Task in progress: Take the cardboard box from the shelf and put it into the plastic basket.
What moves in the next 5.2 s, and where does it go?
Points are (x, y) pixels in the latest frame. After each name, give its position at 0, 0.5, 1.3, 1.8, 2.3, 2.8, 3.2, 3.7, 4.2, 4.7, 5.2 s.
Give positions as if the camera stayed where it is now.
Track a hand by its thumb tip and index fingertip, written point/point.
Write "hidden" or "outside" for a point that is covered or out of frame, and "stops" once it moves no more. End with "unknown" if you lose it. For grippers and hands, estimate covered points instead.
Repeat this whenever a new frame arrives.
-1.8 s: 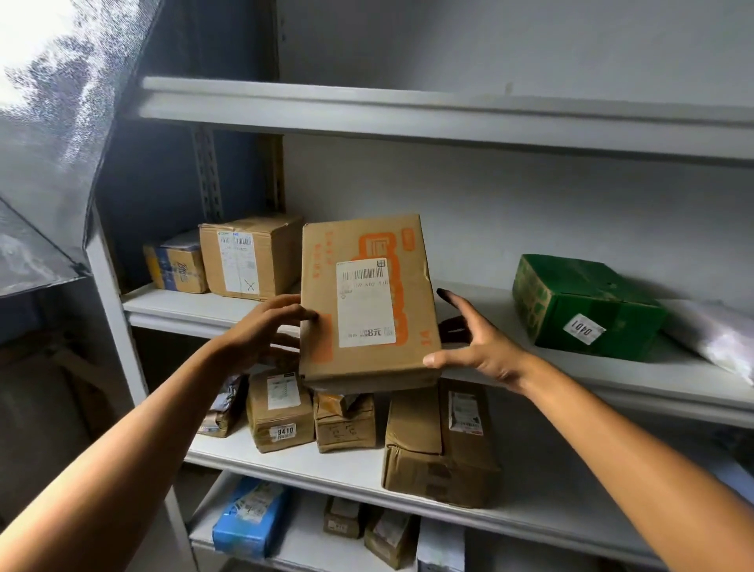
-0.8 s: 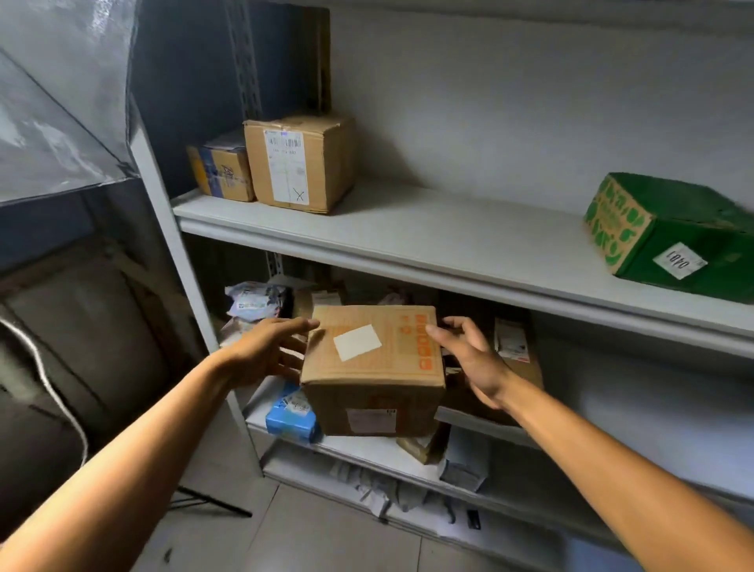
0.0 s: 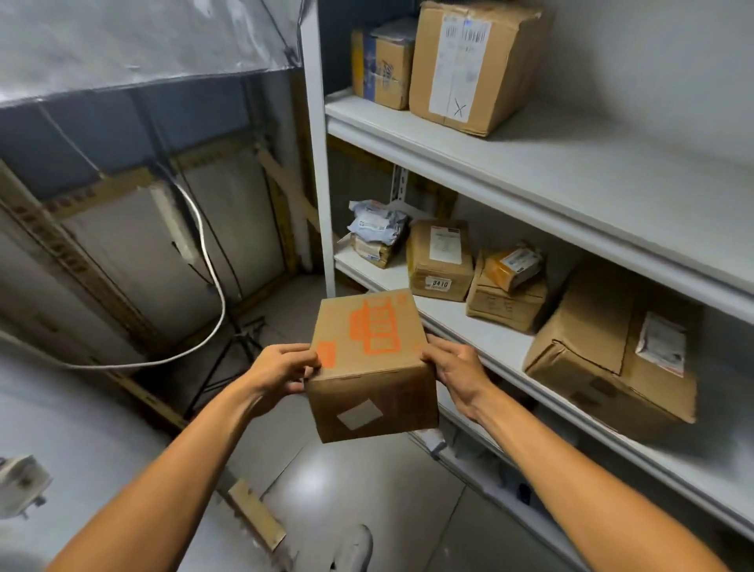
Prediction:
cardboard box with orange print: (372, 366) (361, 336) (339, 215) (486, 125) (745, 181) outside outside stops
cardboard box with X-marked white label: (477, 66) (477, 66) (477, 66) (477, 66) (477, 66) (477, 66) (477, 66) (476, 58) (487, 63) (526, 32) (547, 91)
left hand: (317, 367)/(324, 363) (304, 363)/(307, 333) (267, 271)/(262, 230) (386, 187)/(386, 136) (662, 193)/(673, 106) (658, 187)/(657, 162) (516, 110)/(492, 73) (473, 72)/(448, 25) (441, 101)/(446, 56) (476, 50)/outside (531, 38)/outside
right hand: (413, 351)/(410, 339) (408, 357)/(411, 327) (413, 273)/(415, 223) (551, 254)/(591, 157) outside outside (578, 164)/(590, 143) (476, 130)/(524, 65) (490, 142)/(548, 87) (568, 63)/outside (654, 27)/outside

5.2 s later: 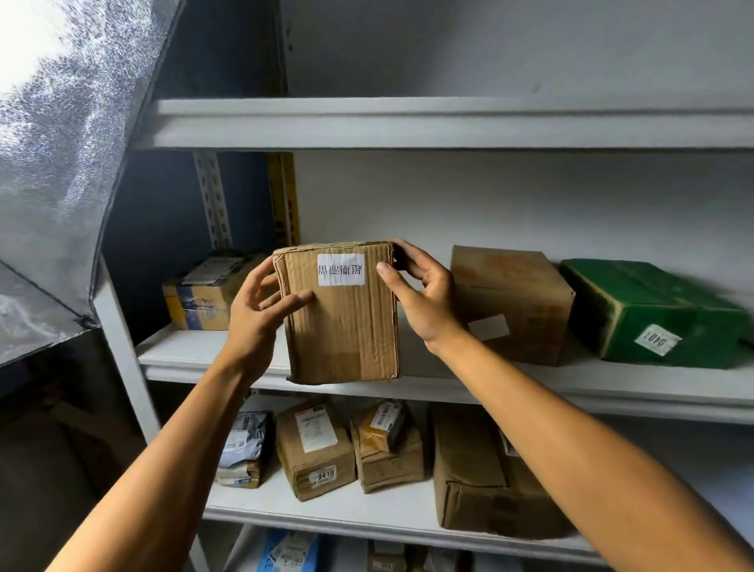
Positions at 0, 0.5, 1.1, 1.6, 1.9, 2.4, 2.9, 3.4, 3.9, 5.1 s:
cardboard box with X-marked white label: (338, 313) (408, 296) (610, 358) outside outside hidden hidden hidden hidden hidden
left hand: (310, 293)/(285, 257) (382, 295)/(359, 226) (587, 349)/(573, 268) outside outside unknown
right hand: (383, 268)/(389, 243) (474, 268)/(482, 243) (711, 344)/(698, 322) outside unknown

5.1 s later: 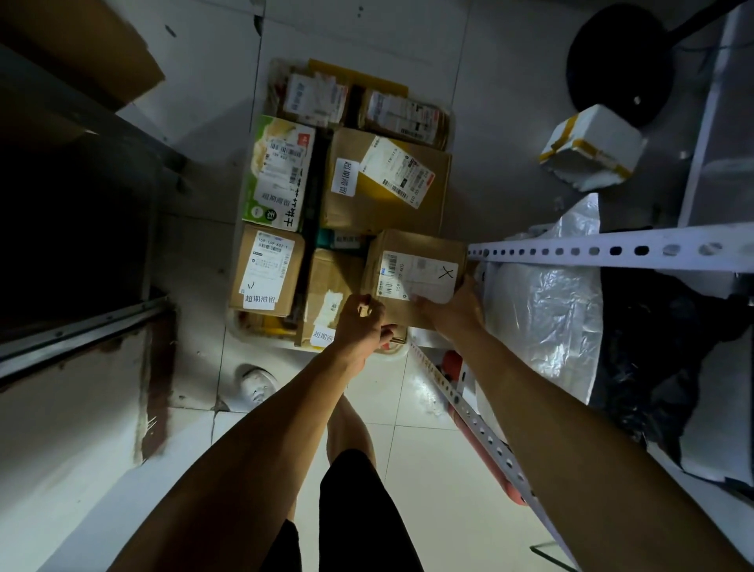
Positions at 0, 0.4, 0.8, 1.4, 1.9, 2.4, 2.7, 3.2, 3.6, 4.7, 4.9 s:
left hand: (383, 304)/(377, 300) (387, 306)/(377, 298) (355, 319)/(347, 306) outside outside outside outside outside unknown
right hand: (410, 293)/(460, 267) (412, 293)/(464, 264) (396, 313)/(420, 275) outside/(32, 552) outside outside outside unknown

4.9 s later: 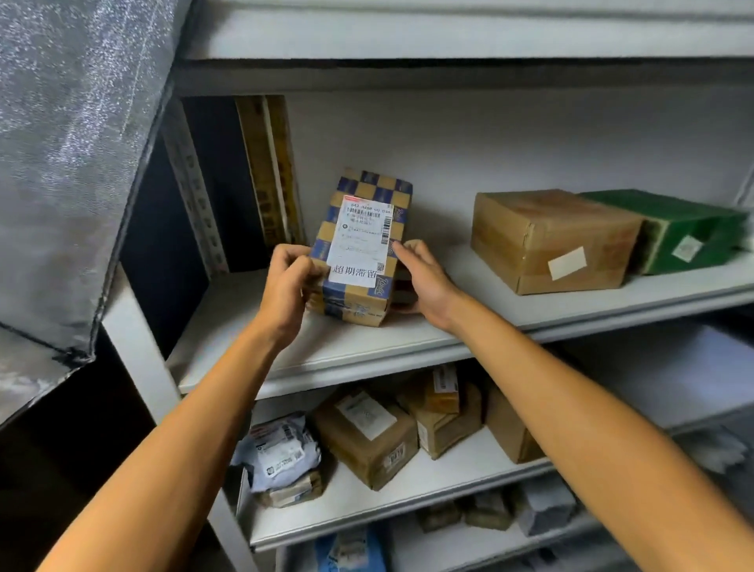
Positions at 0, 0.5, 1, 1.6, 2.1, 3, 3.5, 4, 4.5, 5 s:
blue checkered cardboard box: (360, 246) (461, 245) (628, 257) outside outside hidden hidden hidden hidden hidden
left hand: (325, 270)/(313, 261) (416, 275)/(422, 240) (572, 289)/(575, 254) outside outside unknown
right hand: (393, 245)/(398, 261) (502, 267)/(508, 281) (674, 297)/(686, 316) outside outside unknown

